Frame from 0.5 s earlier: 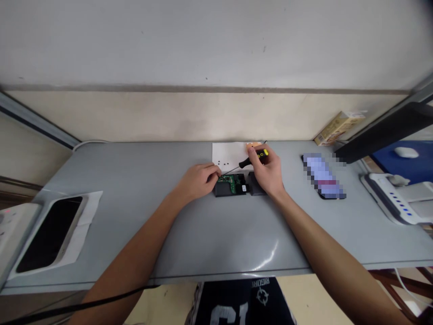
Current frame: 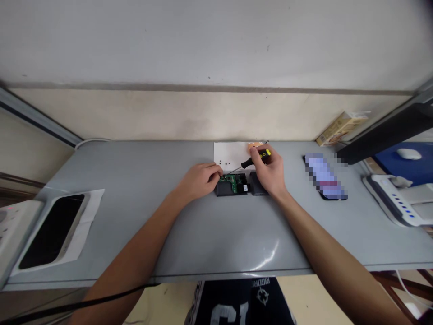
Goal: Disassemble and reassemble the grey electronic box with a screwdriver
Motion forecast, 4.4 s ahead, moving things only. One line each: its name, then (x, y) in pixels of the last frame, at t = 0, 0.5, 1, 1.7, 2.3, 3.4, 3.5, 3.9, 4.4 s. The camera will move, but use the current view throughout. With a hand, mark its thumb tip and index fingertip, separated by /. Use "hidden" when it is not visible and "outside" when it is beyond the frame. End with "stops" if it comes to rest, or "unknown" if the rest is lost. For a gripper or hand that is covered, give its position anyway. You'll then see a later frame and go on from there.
black and yellow screwdriver: (252, 161) (240, 159) (234, 157) (241, 155) (241, 154) (245, 157) (246, 154) (246, 158) (242, 156)
right hand: (253, 149)/(253, 156) (232, 150)/(238, 156) (228, 146)/(231, 153) (260, 132)/(240, 136) (256, 132)/(238, 138) (253, 133)/(250, 147) (261, 130)/(245, 140) (245, 137)/(252, 149) (247, 138)/(248, 147)

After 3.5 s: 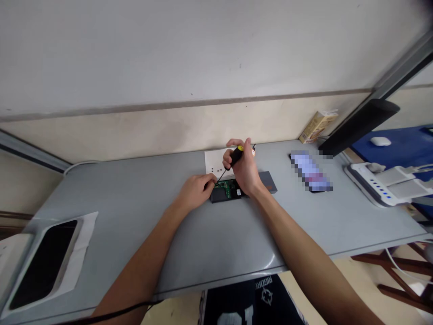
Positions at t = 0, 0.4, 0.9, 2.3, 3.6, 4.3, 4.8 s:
black and yellow screwdriver: (233, 161) (234, 164) (230, 163) (232, 161) (226, 159) (249, 151) (279, 182)
left hand: (211, 182)/(217, 184) (211, 182)/(217, 184) (211, 182)/(217, 184) (211, 183)/(217, 185) (211, 183)/(217, 184) (212, 184)/(219, 182) (217, 204)/(221, 179)
right hand: (243, 138)/(231, 148) (230, 145)/(239, 155) (231, 146)/(234, 154) (245, 140)/(231, 146) (238, 143)/(223, 146) (238, 151)/(232, 145) (273, 195)/(262, 178)

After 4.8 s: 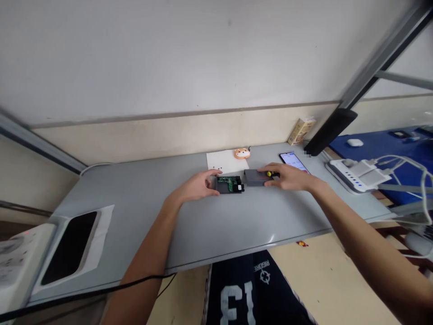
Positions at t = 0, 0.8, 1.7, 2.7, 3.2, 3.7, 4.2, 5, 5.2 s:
black and yellow screwdriver: (270, 174) (261, 163) (243, 158) (243, 163) (240, 159) (239, 160) (248, 157) (253, 160) (253, 160)
grey electronic box body with circuit board: (229, 184) (239, 186) (233, 178) (231, 175) (231, 174) (230, 176) (227, 178) (229, 178) (230, 176)
grey box cover with red lettering: (258, 178) (239, 182) (233, 175) (231, 168) stops
left hand: (219, 194)/(222, 175) (232, 197)/(232, 177) (221, 177)/(222, 181) (217, 179)/(222, 175) (210, 177)/(217, 178) (218, 180)/(223, 177) (222, 179)/(226, 177) (227, 178)/(232, 175) (227, 178)/(235, 174)
right hand: (265, 185)/(256, 172) (252, 162)/(245, 158) (251, 146)/(244, 156) (251, 146)/(246, 157) (249, 147)/(242, 157) (247, 148)/(240, 158) (259, 143)/(251, 153) (261, 143)/(257, 154) (262, 143)/(257, 154)

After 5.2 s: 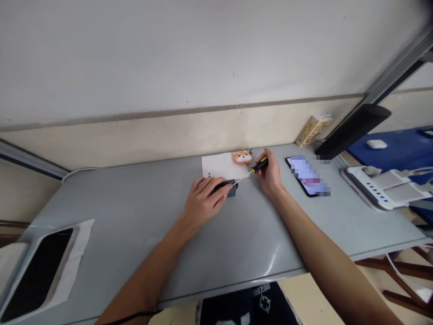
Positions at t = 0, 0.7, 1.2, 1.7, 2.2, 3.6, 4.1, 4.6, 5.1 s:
black and yellow screwdriver: (255, 169) (232, 169) (243, 163) (247, 162) (251, 160) (244, 169) (243, 166) (233, 170) (244, 164)
left hand: (223, 192)/(232, 187) (226, 197)/(238, 191) (217, 189)/(215, 184) (222, 192)/(221, 189) (223, 212)/(230, 187) (204, 190)/(216, 189) (205, 191)/(220, 186) (217, 198)/(228, 194) (207, 193)/(215, 193)
right hand: (265, 148)/(259, 162) (239, 161)/(233, 167) (257, 150)/(246, 159) (262, 148)/(250, 158) (267, 146)/(254, 156) (252, 153)/(246, 165) (255, 152)/(245, 162) (242, 158)/(235, 167) (256, 152)/(247, 160)

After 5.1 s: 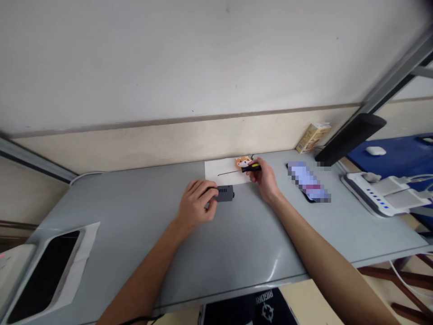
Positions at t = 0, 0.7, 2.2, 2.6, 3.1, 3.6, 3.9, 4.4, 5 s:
black and yellow screwdriver: (246, 169) (256, 171) (261, 169) (264, 167) (285, 196) (279, 202) (278, 205) (272, 214) (260, 212)
grey electronic box body with circuit board: (221, 194) (221, 196) (224, 196) (225, 196) (236, 201) (237, 204) stops
grey box cover with red lettering: (222, 191) (221, 194) (224, 194) (225, 194) (236, 199) (237, 203) stops
left hand: (211, 198)/(219, 198) (220, 195)/(226, 188) (204, 182)/(209, 183) (218, 201)/(220, 190) (225, 193)/(228, 192) (220, 192)/(225, 191) (220, 198)/(226, 197) (217, 200)/(225, 198) (227, 218)/(232, 214)
right hand: (258, 158)/(250, 165) (266, 157)/(260, 165) (271, 155)/(263, 165) (276, 153)/(265, 164) (293, 180)/(284, 193) (285, 188)/(278, 199) (286, 191)/(278, 202) (281, 200)/(271, 211) (271, 197)/(261, 208)

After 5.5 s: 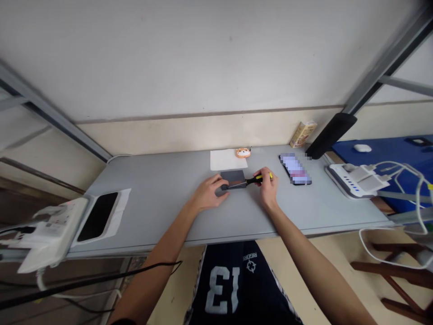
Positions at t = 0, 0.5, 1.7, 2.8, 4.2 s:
black and yellow screwdriver: (252, 181) (259, 176) (257, 157) (252, 169) (245, 176)
grey electronic box body with circuit board: (233, 181) (233, 179) (231, 184) (223, 187) (225, 187)
grey box cover with red lettering: (233, 179) (233, 178) (231, 183) (223, 186) (225, 187)
left hand: (228, 192)/(229, 186) (223, 174)/(224, 176) (221, 181)/(228, 172) (225, 178)/(229, 175) (230, 184)/(234, 183)
right hand: (263, 169)/(254, 178) (271, 165)/(261, 172) (263, 147)/(258, 158) (255, 158)/(252, 167) (246, 163)/(245, 172)

